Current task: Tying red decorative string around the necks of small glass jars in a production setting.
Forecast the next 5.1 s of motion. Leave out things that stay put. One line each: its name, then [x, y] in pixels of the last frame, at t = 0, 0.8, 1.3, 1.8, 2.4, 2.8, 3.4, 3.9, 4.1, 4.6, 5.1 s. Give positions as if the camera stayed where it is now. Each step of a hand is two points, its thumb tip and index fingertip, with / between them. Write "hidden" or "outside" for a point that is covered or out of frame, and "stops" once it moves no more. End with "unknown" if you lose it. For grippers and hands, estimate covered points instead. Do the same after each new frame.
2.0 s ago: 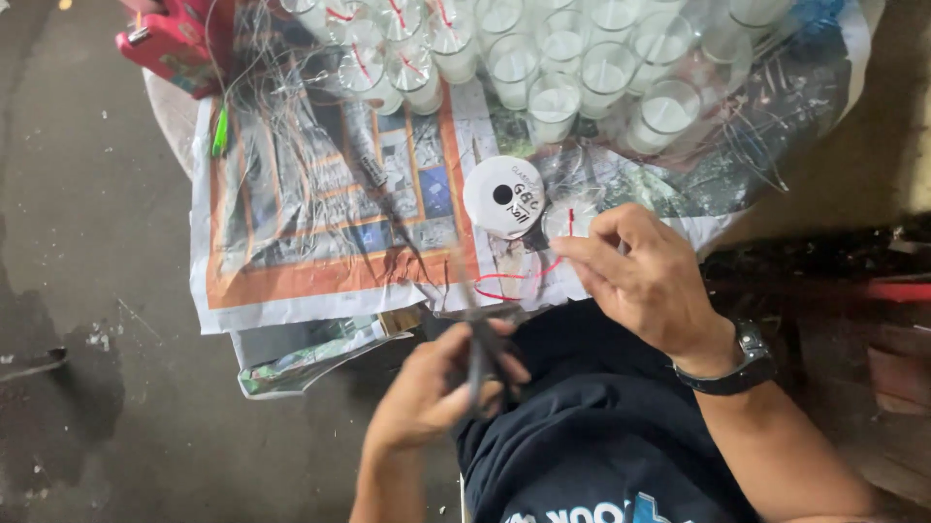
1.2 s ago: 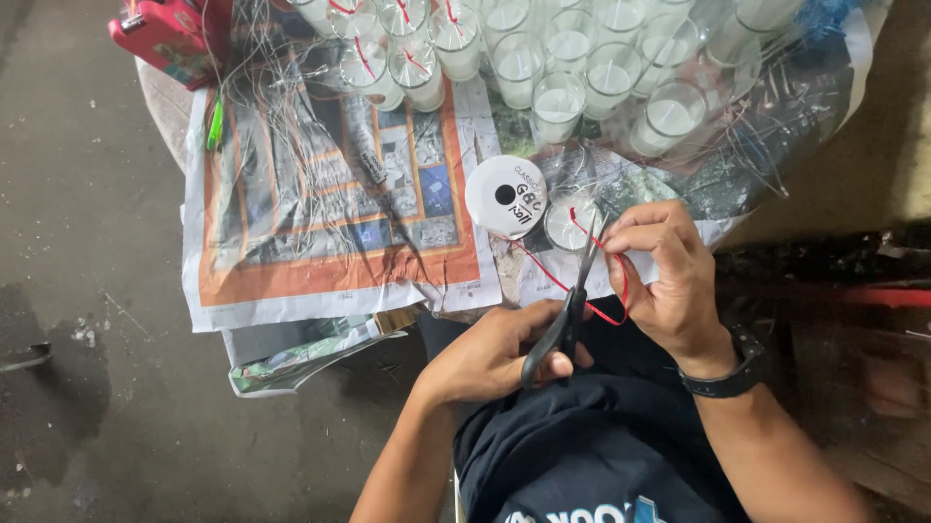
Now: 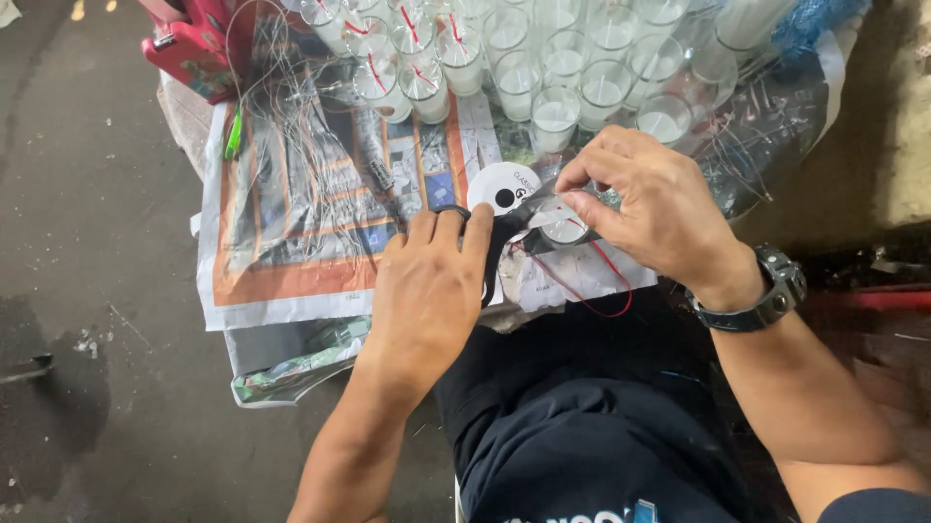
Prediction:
black-handled scissors: [492, 232] [416, 209] [409, 213] [382, 224] [407, 197] [408, 209] stops
plastic-wrapped glass candle jar: [561, 222] [564, 221] [456, 99] [463, 94] stops
plastic-wrapped glass candle jar: [659, 123] [659, 123] [659, 123] [659, 123] [659, 123] [640, 140] [589, 208] stops
thin white string: hidden hidden hidden hidden hidden hidden [306, 136] [252, 75] [214, 45] outside [512, 291]
left hand: [466, 251]/[481, 209] [438, 247]/[408, 201] [429, 248]/[398, 209] [414, 242]/[374, 214] [428, 242]/[401, 209] [318, 286]/[322, 287] [324, 150]/[320, 158] [232, 32]/[223, 38] outside outside [496, 311]/[489, 300]
right hand: [563, 194]/[567, 192] [556, 260]/[543, 187] [452, 136]/[444, 77] [720, 396]/[749, 416] [803, 275]/[810, 224] [636, 164]/[688, 80] [580, 238]/[612, 156] [573, 237]/[601, 154] [596, 237]/[633, 139] [674, 217]/[715, 140] [533, 326]/[520, 266]

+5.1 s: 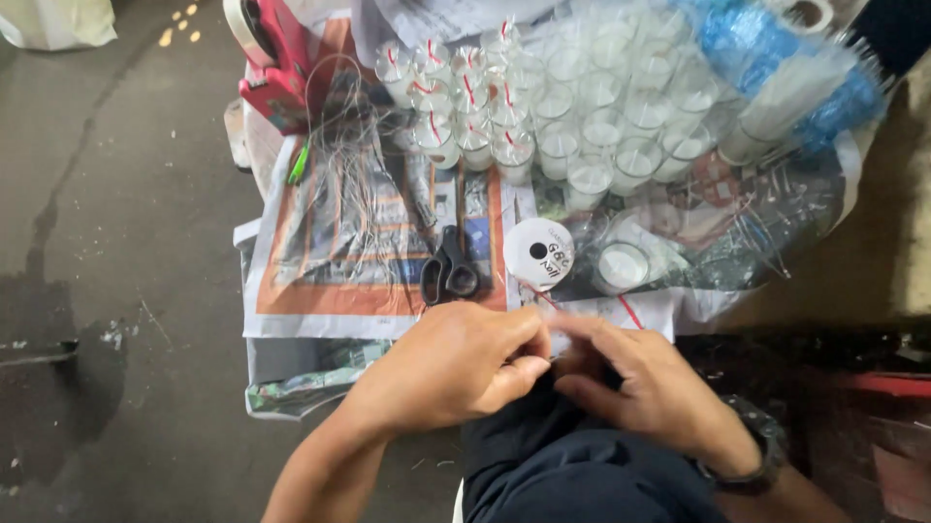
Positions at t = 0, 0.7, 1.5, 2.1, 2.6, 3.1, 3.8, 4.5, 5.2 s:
plastic-wrapped glass candle jar: [620, 269] [620, 269] [630, 294] [631, 301] [636, 299] [637, 302] [639, 303] [640, 305] [633, 302]
thin white string: [550, 349] [635, 380] [577, 283] [583, 278] [589, 279] [592, 280] [596, 280] [602, 277] [586, 281]
left hand: [534, 365]/[527, 354] [590, 376]/[615, 396] [625, 321]/[616, 259] [628, 300]/[628, 277] [635, 291]/[629, 291] [637, 290]/[633, 290] [641, 291]/[635, 290] [638, 294]/[631, 284] [625, 289]/[629, 285]
right hand: [565, 384]/[558, 324] [661, 354]/[663, 345] [633, 321]/[640, 248] [634, 288]/[635, 288] [655, 303]/[644, 268] [645, 301]/[642, 275] [651, 293]/[643, 274] [642, 293]/[642, 297] [638, 291]/[631, 273]

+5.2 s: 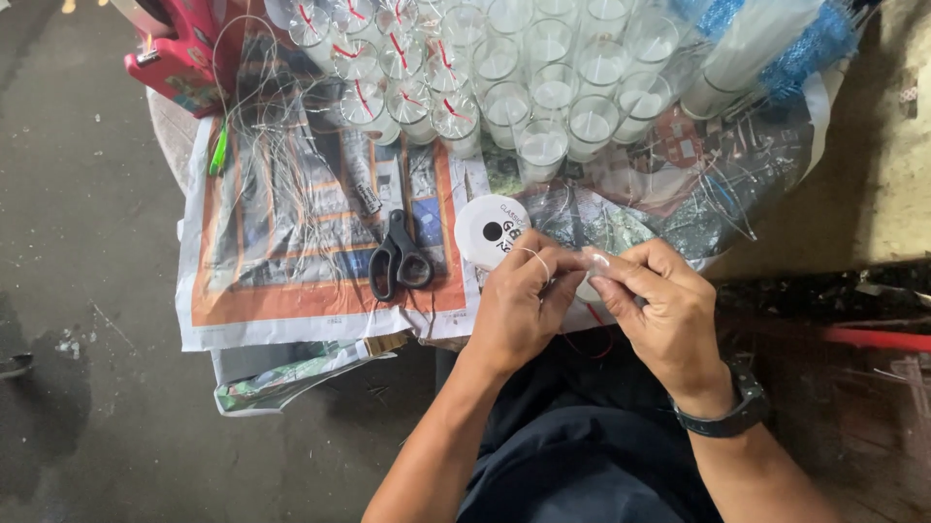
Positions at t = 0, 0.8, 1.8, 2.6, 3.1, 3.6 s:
plastic-wrapped glass candle jar: [591, 282] [624, 379] [610, 343] [607, 343] [608, 297] [637, 336]
thin white string: [540, 263] [619, 325] [600, 310] [606, 316] [637, 344] [650, 332]
left hand: [581, 269]/[585, 264] [627, 294]/[590, 283] [594, 310]/[571, 313] [606, 305]/[574, 308] [619, 365]/[626, 375] [615, 349]/[619, 333]
right hand: [595, 270]/[586, 251] [649, 397]/[619, 380] [623, 342]/[600, 336] [631, 334]/[609, 331] [675, 303]/[655, 294] [693, 324]/[668, 323]

